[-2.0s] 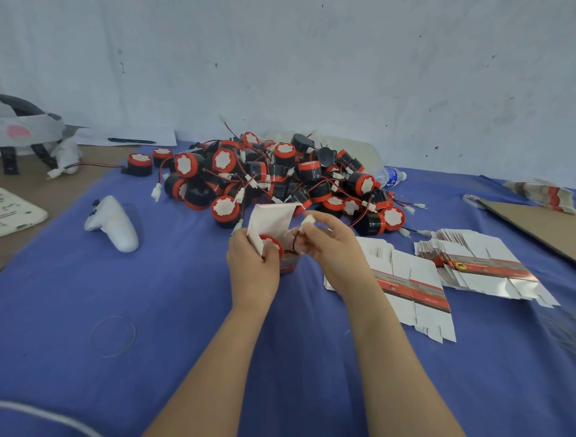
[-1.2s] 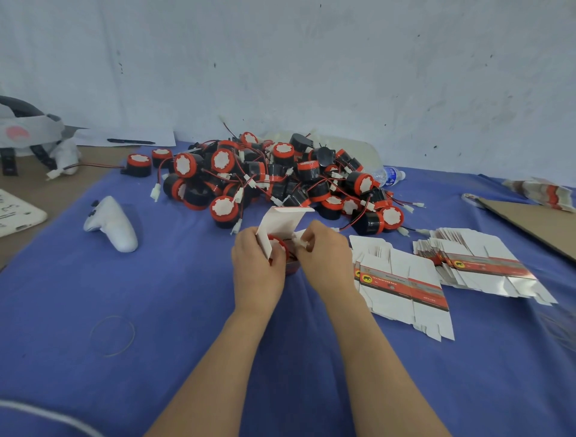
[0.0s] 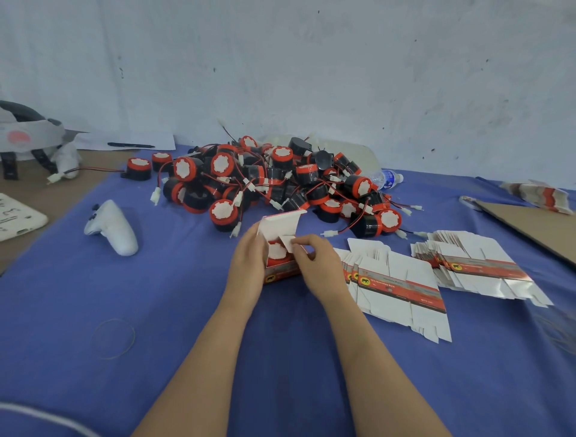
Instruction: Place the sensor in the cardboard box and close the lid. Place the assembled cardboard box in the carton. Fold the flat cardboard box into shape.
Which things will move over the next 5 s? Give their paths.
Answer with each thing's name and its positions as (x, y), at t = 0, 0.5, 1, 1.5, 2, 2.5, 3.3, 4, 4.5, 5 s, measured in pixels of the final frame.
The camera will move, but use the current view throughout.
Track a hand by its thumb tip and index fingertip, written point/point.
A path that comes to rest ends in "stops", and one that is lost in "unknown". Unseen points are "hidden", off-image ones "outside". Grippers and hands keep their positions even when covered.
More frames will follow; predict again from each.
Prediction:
red and white cardboard box: (281, 252) (290, 259) (288, 261) (281, 257) (290, 236) outside hidden hidden hidden hidden
red and white cardboard box: (400, 289) (400, 289) (400, 289) (400, 289) (400, 289) (400, 289) (389, 284) (361, 203) (280, 225) (286, 245)
left hand: (267, 233)/(281, 224) (285, 248)/(284, 237) (279, 249)/(284, 242) (275, 248)/(267, 237) (283, 232)/(267, 207) outside (384, 265)/(368, 259) (360, 227)/(362, 217) (262, 239)/(275, 215) (286, 230)/(278, 215)
right hand: (294, 243)/(290, 239) (300, 258)/(295, 231) (298, 248)/(287, 242) (301, 249)/(287, 250) (311, 233)/(314, 213) unknown

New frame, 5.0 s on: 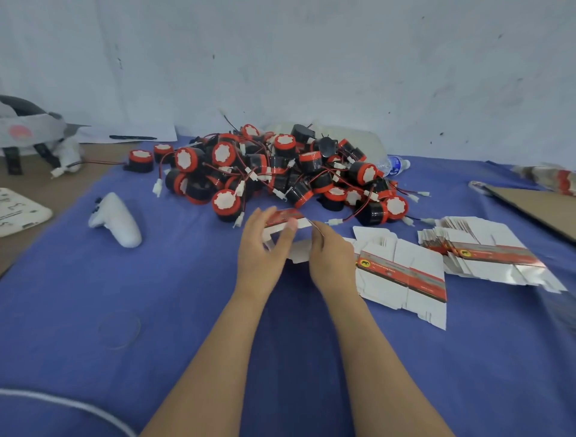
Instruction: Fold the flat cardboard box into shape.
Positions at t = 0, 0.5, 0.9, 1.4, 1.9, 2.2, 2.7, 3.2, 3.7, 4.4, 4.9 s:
red and white cardboard box: (290, 234) (291, 229) (275, 227) (278, 224) (275, 229) (273, 232) (277, 229) (307, 235) (303, 226) (292, 227) (304, 223)
left hand: (289, 219)/(280, 203) (283, 228)/(267, 201) (249, 237)/(257, 209) (262, 234)/(268, 204) (261, 237)/(264, 209) (255, 236)/(252, 211) (263, 234)/(266, 207) (301, 232)/(294, 203) (283, 235)/(296, 236) (279, 234)/(281, 212) (264, 216)/(256, 208)
right hand: (317, 229)/(309, 229) (322, 229)/(308, 231) (295, 220)/(279, 218) (300, 226)/(294, 214) (290, 227)/(284, 213) (286, 245)/(286, 208) (291, 235)/(294, 216) (315, 232)/(318, 226) (316, 228)/(321, 218) (297, 232)/(309, 211) (280, 225)/(316, 182)

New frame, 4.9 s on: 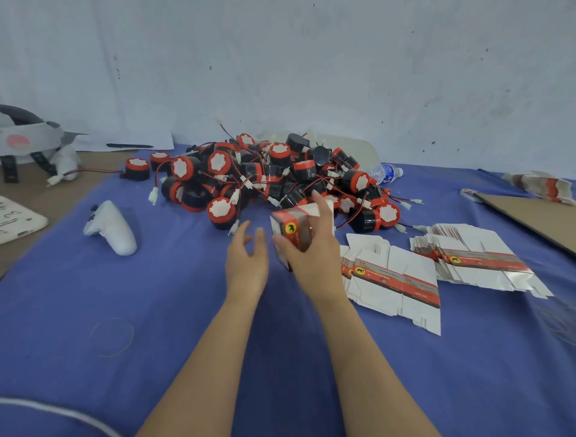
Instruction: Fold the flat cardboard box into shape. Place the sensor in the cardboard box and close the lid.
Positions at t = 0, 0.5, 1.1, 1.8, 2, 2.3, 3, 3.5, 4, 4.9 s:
red and white cardboard box: (297, 231) (273, 229) (281, 232) (272, 252) (276, 255) (296, 276) (150, 203) (169, 200) (266, 229) (272, 238)
red and black round sensor: (221, 213) (221, 213) (221, 213) (221, 213) (221, 213) (221, 213) (216, 206) (260, 155) (280, 237) (271, 249)
left hand: (258, 223)/(250, 216) (262, 226)/(260, 228) (300, 242)/(269, 218) (237, 215)/(256, 234) (246, 215)/(259, 251) (269, 212)/(265, 249) (122, 203)/(127, 208) (146, 206)/(152, 205) (255, 224)/(263, 230) (266, 244)/(268, 247)
right hand: (273, 233)/(308, 191) (267, 256)/(274, 203) (305, 246)/(295, 245) (291, 221)/(276, 232) (290, 227)/(281, 224) (293, 241)/(291, 260) (225, 230)/(218, 194) (258, 155)/(274, 139) (266, 240)/(286, 221) (281, 242)/(284, 241)

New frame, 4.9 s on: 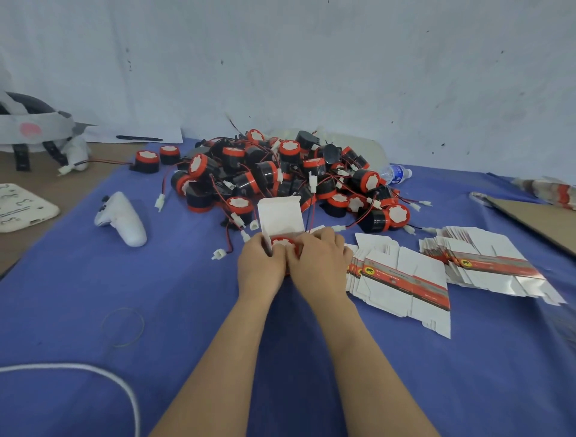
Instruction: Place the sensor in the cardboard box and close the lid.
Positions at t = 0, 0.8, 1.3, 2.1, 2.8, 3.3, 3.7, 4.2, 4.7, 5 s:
red and white cardboard box: (283, 234) (309, 238) (283, 222) (294, 223) (314, 229) (293, 228) (304, 232) (288, 237) stops
red and black round sensor: (284, 246) (301, 243) (277, 231) (293, 231) (315, 239) (290, 235) (302, 232) (286, 240) hidden hidden
left hand: (276, 241)/(279, 243) (303, 238)/(294, 216) (273, 218)/(265, 211) (285, 227)/(272, 203) (304, 233)/(297, 207) (284, 222)/(284, 209) (288, 208)/(303, 206) (270, 225)/(276, 211) stops
right hand: (292, 239)/(294, 238) (371, 203)/(380, 216) (309, 231)/(303, 233) (313, 226)/(315, 212) (326, 225)/(348, 226) (311, 234)/(311, 226) (317, 228)/(329, 209) (296, 239)/(329, 190) (288, 241)/(287, 232) (290, 234)/(284, 228)

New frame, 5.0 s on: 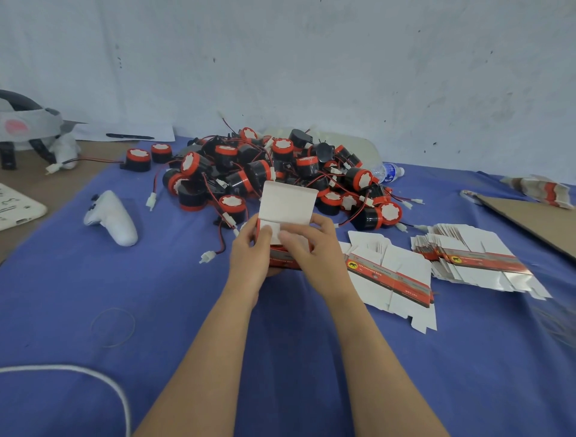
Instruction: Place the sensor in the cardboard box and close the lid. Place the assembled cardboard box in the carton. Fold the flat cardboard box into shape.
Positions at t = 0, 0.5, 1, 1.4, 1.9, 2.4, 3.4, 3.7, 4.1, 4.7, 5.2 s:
red and white cardboard box: (284, 234) (286, 242) (288, 242) (289, 239) (291, 238) (387, 210) hidden hidden hidden hidden hidden
red and white cardboard box: (390, 279) (390, 279) (390, 279) (390, 279) (390, 279) (390, 279) (390, 279) (390, 279) (391, 274) (390, 248) (311, 196)
left hand: (266, 224)/(271, 207) (268, 230)/(278, 216) (272, 212)/(265, 203) (277, 224)/(267, 199) (286, 234)/(272, 200) (376, 190)/(370, 158) (507, 216)/(519, 217) (269, 217)/(268, 211) (332, 245)/(324, 237) (343, 231)/(341, 232) (268, 189)/(251, 178)
right hand: (282, 232)/(276, 226) (292, 233)/(296, 205) (288, 232)/(286, 218) (306, 224)/(306, 210) (306, 234)/(296, 220) (409, 203)/(401, 193) (523, 233)/(503, 221) (288, 232)/(291, 222) (366, 249)/(380, 237) (387, 246)/(416, 224) (348, 191)/(343, 198)

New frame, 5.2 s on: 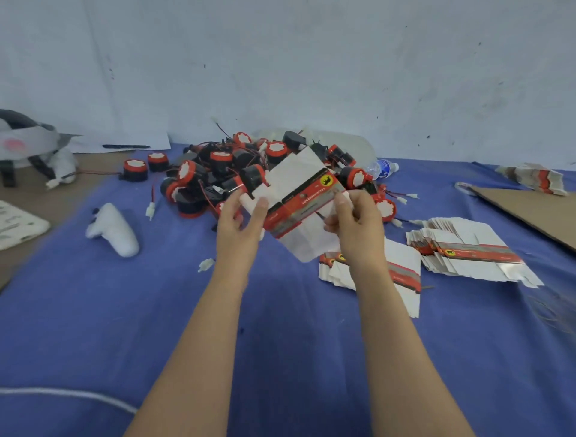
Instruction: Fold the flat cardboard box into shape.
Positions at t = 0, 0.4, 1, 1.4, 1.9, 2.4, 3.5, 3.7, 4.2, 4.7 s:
red and white cardboard box: (300, 204) (277, 217) (256, 217) (253, 219) (266, 217) (303, 226) (285, 237) (288, 235) (302, 239) (293, 235)
left hand: (262, 196)/(246, 185) (274, 207)/(266, 208) (252, 205)/(235, 209) (244, 208)/(229, 224) (257, 209)/(204, 199) (283, 219)/(277, 190) (250, 199)/(269, 216) (264, 218)/(269, 206) (273, 243)/(286, 212) (267, 238)/(288, 236)
right hand: (339, 193)/(334, 200) (327, 207)/(310, 217) (286, 229)/(294, 212) (277, 230)/(292, 211) (302, 219)/(310, 205) (328, 206)/(319, 202) (299, 217)/(294, 203) (304, 223)/(296, 200) (315, 240)/(318, 229) (310, 228)/(307, 220)

